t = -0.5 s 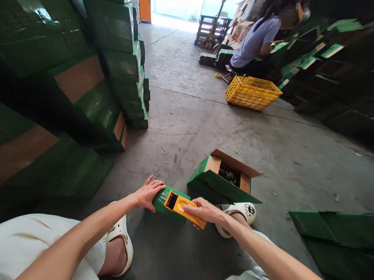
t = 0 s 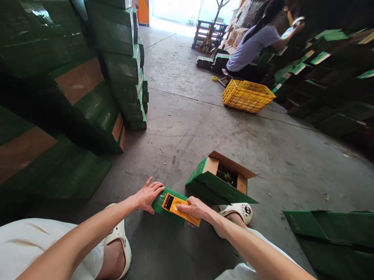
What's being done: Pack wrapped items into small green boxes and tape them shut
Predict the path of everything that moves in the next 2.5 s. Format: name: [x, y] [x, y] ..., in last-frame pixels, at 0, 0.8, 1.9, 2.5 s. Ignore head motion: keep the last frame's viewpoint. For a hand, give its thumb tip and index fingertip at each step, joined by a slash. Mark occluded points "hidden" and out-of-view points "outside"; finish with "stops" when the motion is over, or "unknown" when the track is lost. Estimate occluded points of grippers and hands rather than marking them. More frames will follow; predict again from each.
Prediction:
orange tape dispenser: [181, 208] [179, 197] [195, 205] [221, 224]
small green box: [168, 206] [167, 194] [162, 192] [160, 199]
left hand: [154, 214]/[166, 189] [157, 205]/[166, 181] [170, 212]/[180, 185] [165, 216]/[176, 193]
right hand: [175, 206]/[183, 214] [175, 195]/[184, 201] [187, 202]/[195, 209] [218, 222]/[222, 229]

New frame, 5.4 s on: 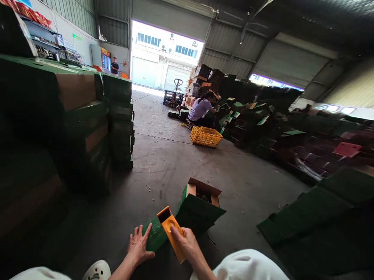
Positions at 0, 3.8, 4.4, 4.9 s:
left hand: [148, 256]/[149, 224] [166, 212]/[163, 215] [164, 212]/[161, 216] [156, 208]/[150, 214]
right hand: [169, 223]/[175, 238] [171, 222]/[173, 240] [170, 222]/[173, 239] [169, 226]/[170, 244]

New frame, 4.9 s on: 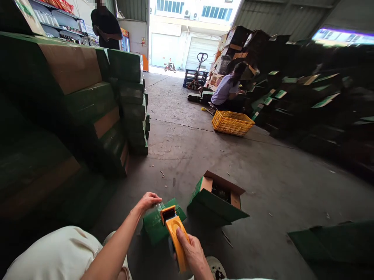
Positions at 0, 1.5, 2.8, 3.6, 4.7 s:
orange tape dispenser: [176, 236] [174, 242] [172, 242] stops
right hand: [176, 225]/[177, 242] [172, 231]/[174, 249] [171, 232]/[173, 250] stops

